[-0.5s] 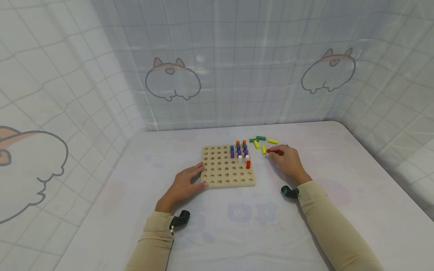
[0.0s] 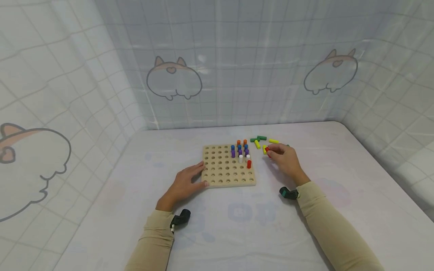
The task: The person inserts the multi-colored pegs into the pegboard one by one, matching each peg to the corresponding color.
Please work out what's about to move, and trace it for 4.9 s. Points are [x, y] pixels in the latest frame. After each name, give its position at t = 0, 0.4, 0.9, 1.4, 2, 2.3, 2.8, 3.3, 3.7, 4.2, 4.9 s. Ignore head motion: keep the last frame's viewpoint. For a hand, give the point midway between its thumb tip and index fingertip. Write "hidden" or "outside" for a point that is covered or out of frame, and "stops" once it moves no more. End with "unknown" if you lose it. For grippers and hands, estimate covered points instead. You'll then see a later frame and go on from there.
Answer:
red peg: [267, 151] [266, 152] [262, 154] [257, 153] [250, 153] [247, 154] [242, 159] stops
right hand: [263, 150] [261, 148] [257, 150] [252, 150] [244, 150] [241, 152] [236, 157] [235, 160] [235, 160] [236, 162] [263, 145]

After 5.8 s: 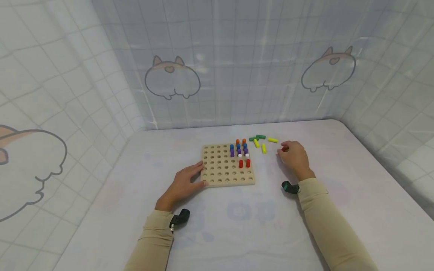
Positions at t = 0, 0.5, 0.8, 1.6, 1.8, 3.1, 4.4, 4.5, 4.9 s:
red peg: [283, 150] [283, 150] [282, 150] [280, 150] [278, 148] [261, 149] [245, 150] [244, 151] [239, 154]
right hand: [276, 149] [276, 151] [276, 151] [276, 152] [274, 150] [257, 147] [239, 147] [238, 148] [233, 152]

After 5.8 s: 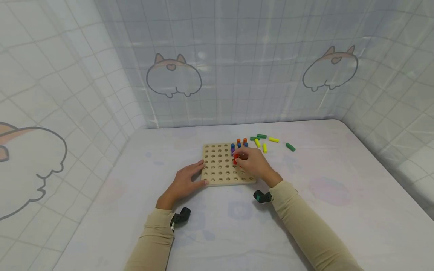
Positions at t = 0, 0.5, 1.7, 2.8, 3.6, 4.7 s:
green peg: [290, 147] [290, 147] [290, 147] [290, 147] [290, 147] [280, 151]
right hand: [229, 158] [228, 160] [230, 159] [280, 142] [288, 143] [276, 148]

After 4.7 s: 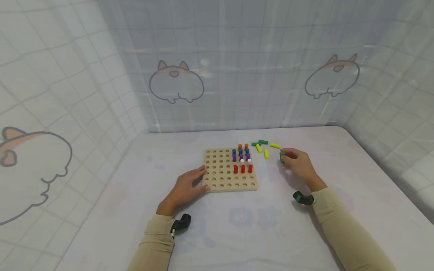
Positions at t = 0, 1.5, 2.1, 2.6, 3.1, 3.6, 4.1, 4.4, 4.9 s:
green peg: [281, 157] [254, 173] [255, 173] [254, 173] stops
right hand: [277, 154] [250, 170] [250, 170] [249, 172] [248, 172] [247, 173] [246, 174] [247, 173] [257, 163]

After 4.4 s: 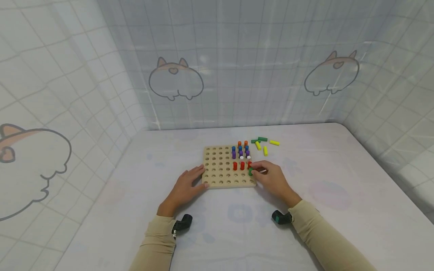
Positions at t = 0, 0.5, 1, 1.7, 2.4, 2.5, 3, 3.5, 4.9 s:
yellow peg: [266, 151] [266, 151] [266, 151] [265, 151] [267, 152] [267, 152] [268, 152] [270, 156] [262, 166]
right hand: [246, 170] [256, 159] [265, 148] [260, 149] [263, 149] [263, 149] [263, 148] [265, 151] [256, 163]

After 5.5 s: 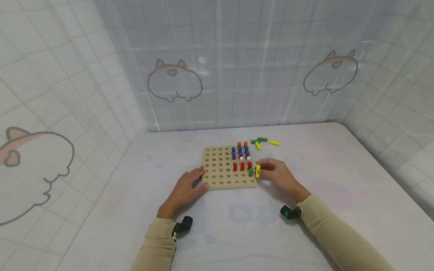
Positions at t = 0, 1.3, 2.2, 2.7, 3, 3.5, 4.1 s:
yellow peg: [258, 171] [254, 176] stops
right hand: [252, 169] [248, 175] [246, 176] [247, 176] [251, 172] [268, 151] [278, 139]

